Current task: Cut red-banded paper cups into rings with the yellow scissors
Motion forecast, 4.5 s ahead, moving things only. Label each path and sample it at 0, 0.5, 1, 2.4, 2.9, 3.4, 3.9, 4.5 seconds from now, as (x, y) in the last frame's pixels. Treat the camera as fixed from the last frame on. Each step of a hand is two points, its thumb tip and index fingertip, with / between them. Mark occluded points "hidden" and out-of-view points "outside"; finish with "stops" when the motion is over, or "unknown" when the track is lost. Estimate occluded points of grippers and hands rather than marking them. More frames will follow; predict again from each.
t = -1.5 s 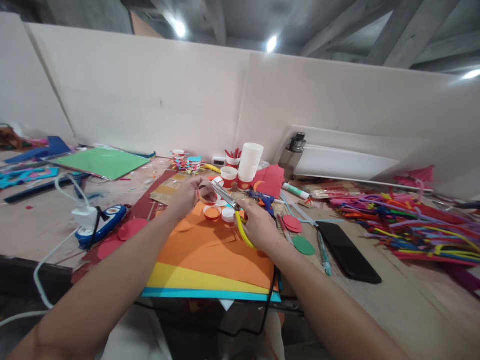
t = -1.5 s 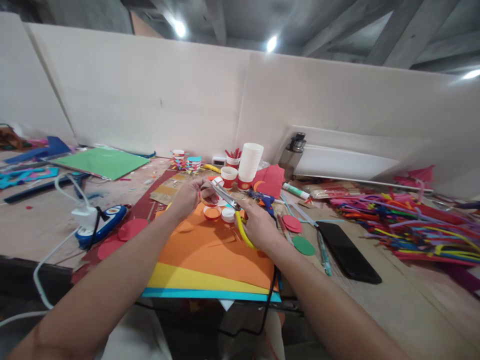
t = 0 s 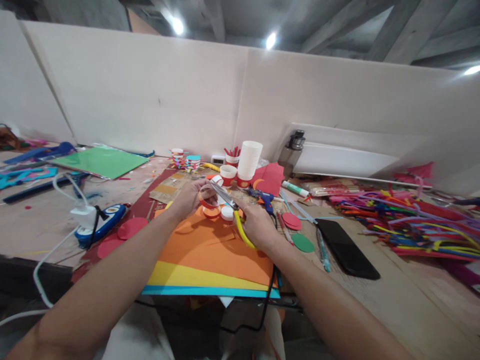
yellow-handled scissors: (236, 212) (243, 208) (249, 206) (257, 218) (257, 218) (257, 218) (257, 218) hidden
white paper cup bottom: (227, 212) (227, 212) (227, 212) (227, 212) (219, 218) (230, 214) (226, 194) (231, 212)
left hand: (221, 193)/(216, 192) (213, 188)/(205, 188) (212, 190)/(205, 187) (213, 187)/(213, 189) (209, 185)/(211, 188) (215, 195)/(217, 185) (218, 185)/(227, 182) (204, 175)/(219, 181)
right hand: (236, 215)/(232, 199) (239, 210)/(237, 197) (244, 209)/(245, 200) (232, 210)/(230, 205) (209, 226)/(210, 226) (227, 209)/(228, 197) (222, 204)/(218, 204) (228, 213)/(231, 205)

